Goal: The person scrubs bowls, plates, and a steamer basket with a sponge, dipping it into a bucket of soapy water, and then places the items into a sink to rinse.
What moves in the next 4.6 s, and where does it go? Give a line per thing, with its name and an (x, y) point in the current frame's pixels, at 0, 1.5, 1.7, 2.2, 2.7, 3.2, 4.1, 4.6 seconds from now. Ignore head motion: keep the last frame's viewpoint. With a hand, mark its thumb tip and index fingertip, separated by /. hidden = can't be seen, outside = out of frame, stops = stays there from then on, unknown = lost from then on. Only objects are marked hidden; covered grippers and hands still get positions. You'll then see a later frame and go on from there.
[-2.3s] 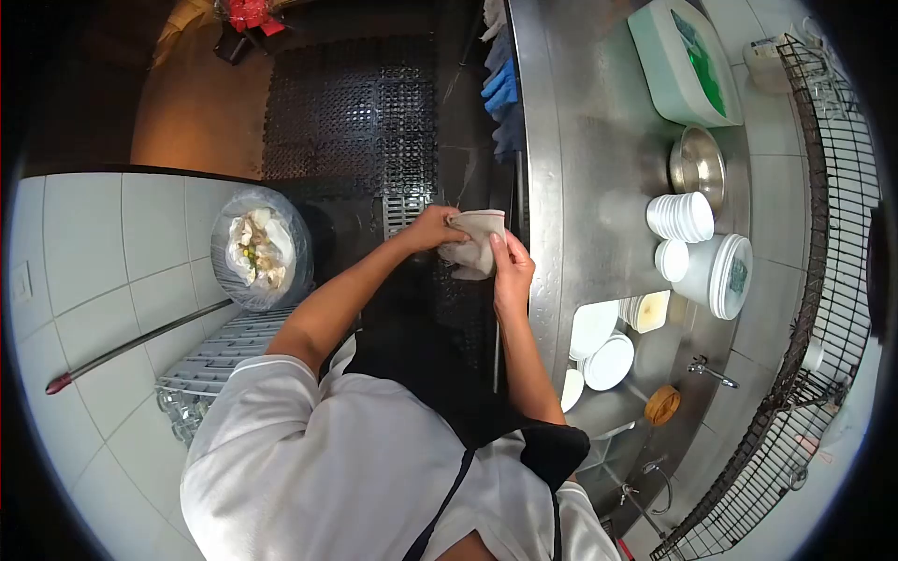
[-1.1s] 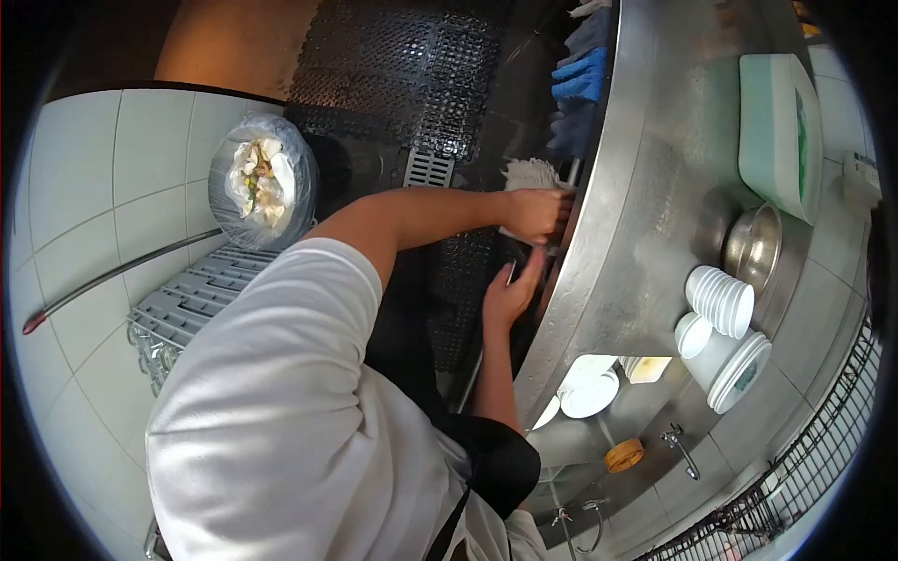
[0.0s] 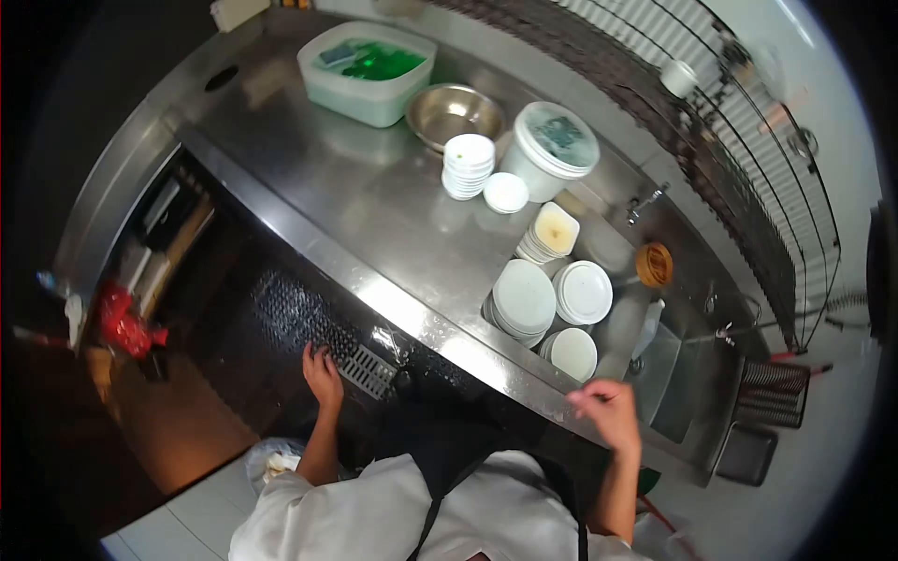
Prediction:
blue and green sponge: (561, 136) (561, 136) (550, 137) (631, 185) (594, 289) (594, 301) (594, 325) (588, 308)
small white bowl: (469, 153) (471, 152) (471, 146) (513, 179) (590, 300) (579, 305) (568, 292) (580, 281)
left hand: (327, 355)/(324, 346) (447, 144)/(445, 139) (447, 135)/(447, 124) (500, 180)/(499, 161) (582, 297)/(570, 281) (580, 312)/(575, 299) (557, 295)/(556, 293) (579, 278)/(570, 267)
right hand: (571, 399)/(578, 407) (571, 142)/(561, 117) (560, 143)/(557, 126) (627, 195)/(634, 186) (595, 300)/(601, 276) (575, 321)/(577, 312) (594, 334)/(588, 321) (594, 292)/(577, 281)

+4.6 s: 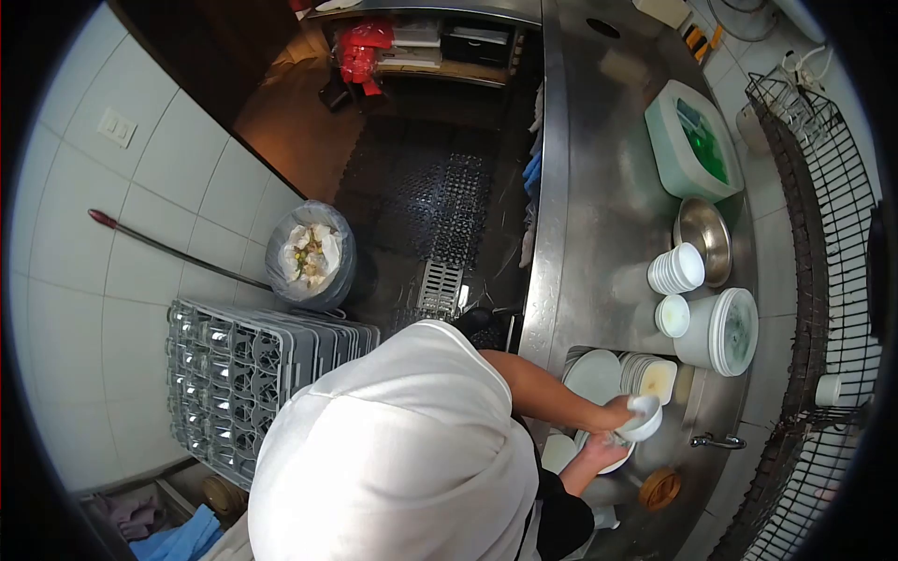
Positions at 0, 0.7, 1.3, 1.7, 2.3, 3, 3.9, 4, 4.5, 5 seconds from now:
blue and green sponge: (619, 439) (610, 410) (596, 428) (583, 449) (644, 427) (636, 392) (668, 378) (654, 385) (599, 405) (581, 421)
small white bowl: (640, 418) (617, 336) (605, 293) (605, 293) (605, 293) (605, 293) (605, 293) (605, 293) hidden hidden
small white bowl: (688, 265) (688, 265) (690, 268) (689, 261) (669, 392) (641, 388) (632, 380) (634, 374) (609, 290) (606, 290)
left hand: (643, 415)/(646, 404) (618, 314)/(617, 314) (689, 251)/(689, 242) (697, 239)/(698, 233) (673, 375)/(693, 383) (645, 373)/(650, 371) (640, 366)/(647, 361) (641, 359)/(644, 353) (613, 271)/(613, 265) (683, 253)/(681, 246)
right hand: (636, 436)/(637, 417) (629, 416)/(621, 407) (615, 436)/(608, 426) (600, 460)/(593, 448) (639, 430)/(653, 431) (630, 396)/(637, 393) (678, 388)/(675, 377) (661, 388)/(651, 376) (622, 409)/(610, 400) (601, 428)/(594, 416)

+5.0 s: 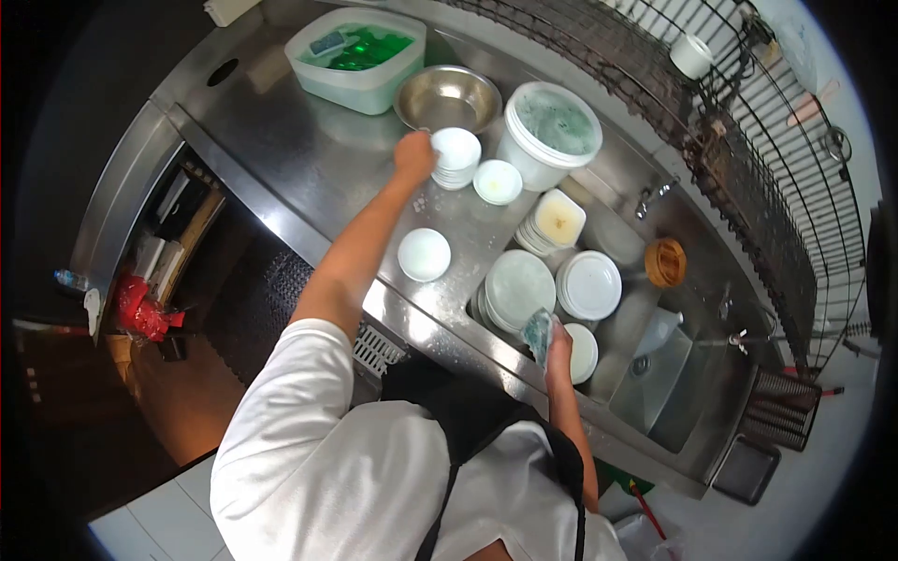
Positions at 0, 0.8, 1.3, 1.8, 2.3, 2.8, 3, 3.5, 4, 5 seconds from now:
blue and green sponge: (539, 335) (572, 321) (562, 282) (560, 272) (577, 253) (575, 259) (569, 261) (532, 307) (550, 328) (577, 287)
small white bowl: (455, 149) (505, 195) (561, 282) (553, 277) (551, 293) (534, 256) (536, 263) (424, 252) stops
small white bowl: hidden (452, 152) (452, 152) (452, 152) (452, 152) (452, 152) (452, 152) (452, 152) (455, 152) (566, 271)
left hand: (435, 147)/(427, 145) (488, 193)/(489, 168) (563, 289)/(566, 270) (547, 270)/(555, 258) (572, 281)/(564, 274) (523, 246)/(523, 229) (522, 257)/(521, 234) (402, 238)/(403, 225) (433, 146)/(425, 144) (553, 275)/(571, 252)
right hand: (558, 321)/(543, 318) (591, 321)/(580, 308) (558, 302)/(559, 286) (565, 279)/(562, 270) (591, 257)/(576, 239) (573, 263)/(580, 247) (571, 253)/(558, 253) (545, 290)/(532, 295) (563, 317)/(552, 321) (569, 295)/(572, 281)

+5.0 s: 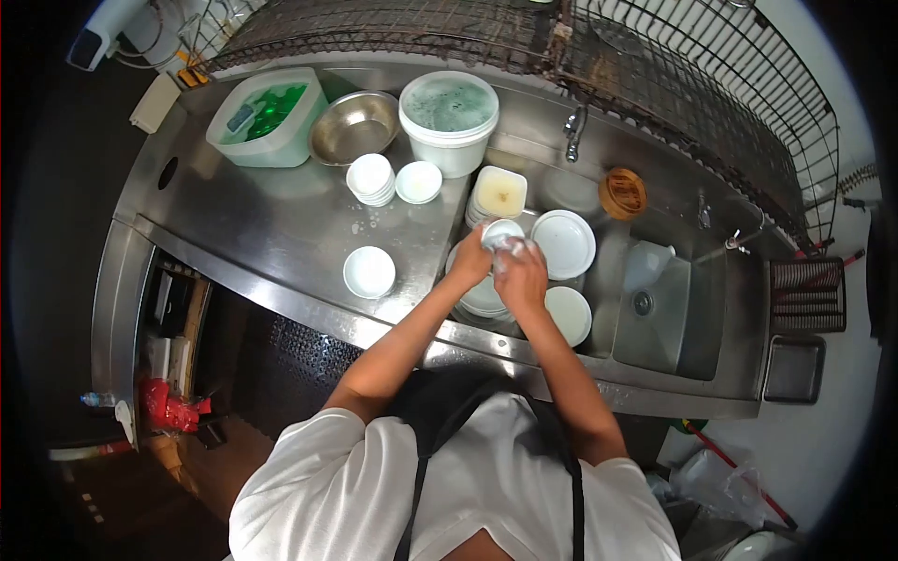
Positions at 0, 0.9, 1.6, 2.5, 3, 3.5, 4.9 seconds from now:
blue and green sponge: (508, 251) (473, 244) (508, 256) (490, 261) (449, 129) (452, 107) (538, 225)
small white bowl: (501, 240) (488, 229) (495, 238) (461, 239) (373, 272) stops
small white bowl: (369, 174) (369, 174) (369, 174) (369, 174) (369, 174) (369, 174) (499, 232)
left hand: (485, 248)/(496, 220) (472, 229)/(475, 222) (488, 227)/(490, 220) (438, 240)/(439, 227) (347, 264)/(340, 259) (342, 205)/(330, 207) (479, 201)/(505, 211)
right hand: (504, 262)/(501, 247) (473, 257)/(474, 244) (503, 230)/(488, 218) (496, 226)/(481, 235) (443, 132)/(451, 116) (456, 121)/(458, 103) (526, 235)/(537, 208)

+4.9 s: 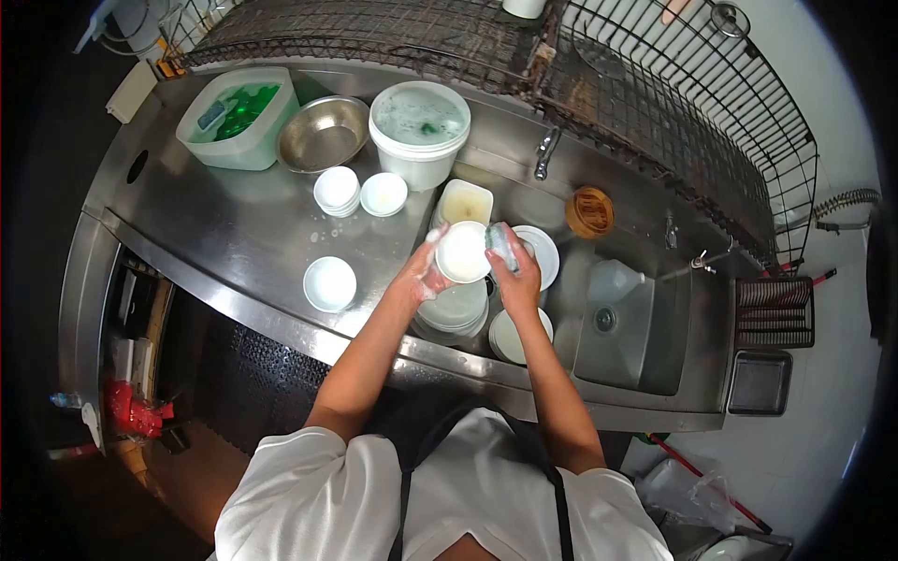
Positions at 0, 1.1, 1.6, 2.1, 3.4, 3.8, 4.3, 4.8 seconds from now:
blue and green sponge: (502, 247) (490, 269) (479, 244) (466, 255) (517, 237) (515, 258) (530, 271) (447, 278)
small white bowl: (463, 251) (482, 250) (469, 261) (461, 248) (492, 243) (507, 248) (490, 244) (360, 269)
left hand: (444, 220)/(470, 230) (488, 243)/(487, 231) (458, 234)/(480, 242) (464, 233)/(468, 227) (477, 239)/(492, 215) (494, 248)/(503, 221) (484, 243)/(484, 232) (334, 274)/(331, 273)
right hand: (490, 256)/(503, 230) (493, 249)/(484, 245) (471, 251)/(481, 244) (463, 255)/(461, 254) (508, 250)/(521, 229) (508, 251)/(513, 244) (534, 255)/(517, 241) (457, 251)/(438, 256)

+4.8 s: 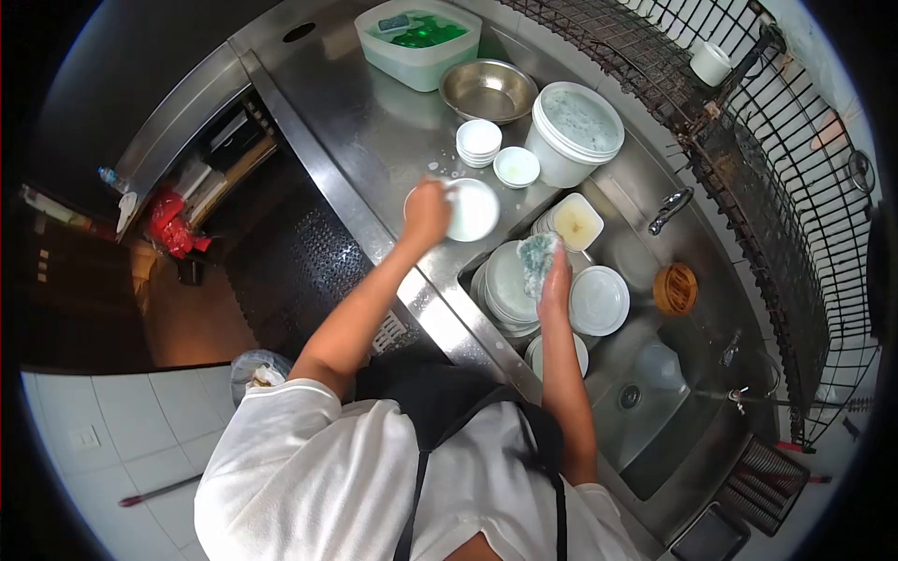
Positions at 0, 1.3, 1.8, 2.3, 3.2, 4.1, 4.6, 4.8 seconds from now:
blue and green sponge: (537, 261) (463, 214) (525, 328) (523, 326) (580, 267) (560, 271) (542, 262) (544, 263)
small white bowl: (469, 209) (416, 186) stops
small white bowl: (478, 137) (478, 137) (483, 140) (476, 119) (564, 268) (560, 258) (547, 245) (521, 234)
left hand: (445, 199)/(443, 197) (430, 137)/(415, 139) (467, 121)/(469, 119) (459, 115)/(464, 112) (556, 269)/(579, 249) (542, 255)/(551, 250) (526, 240)/(540, 226) (509, 229)/(514, 218)
right hand: (559, 242)/(540, 239) (454, 202)/(462, 201) (527, 315)/(528, 316) (544, 315)/(529, 312) (582, 273)/(580, 266) (553, 281)/(561, 271) (541, 271)/(543, 266) (548, 270)/(546, 252)

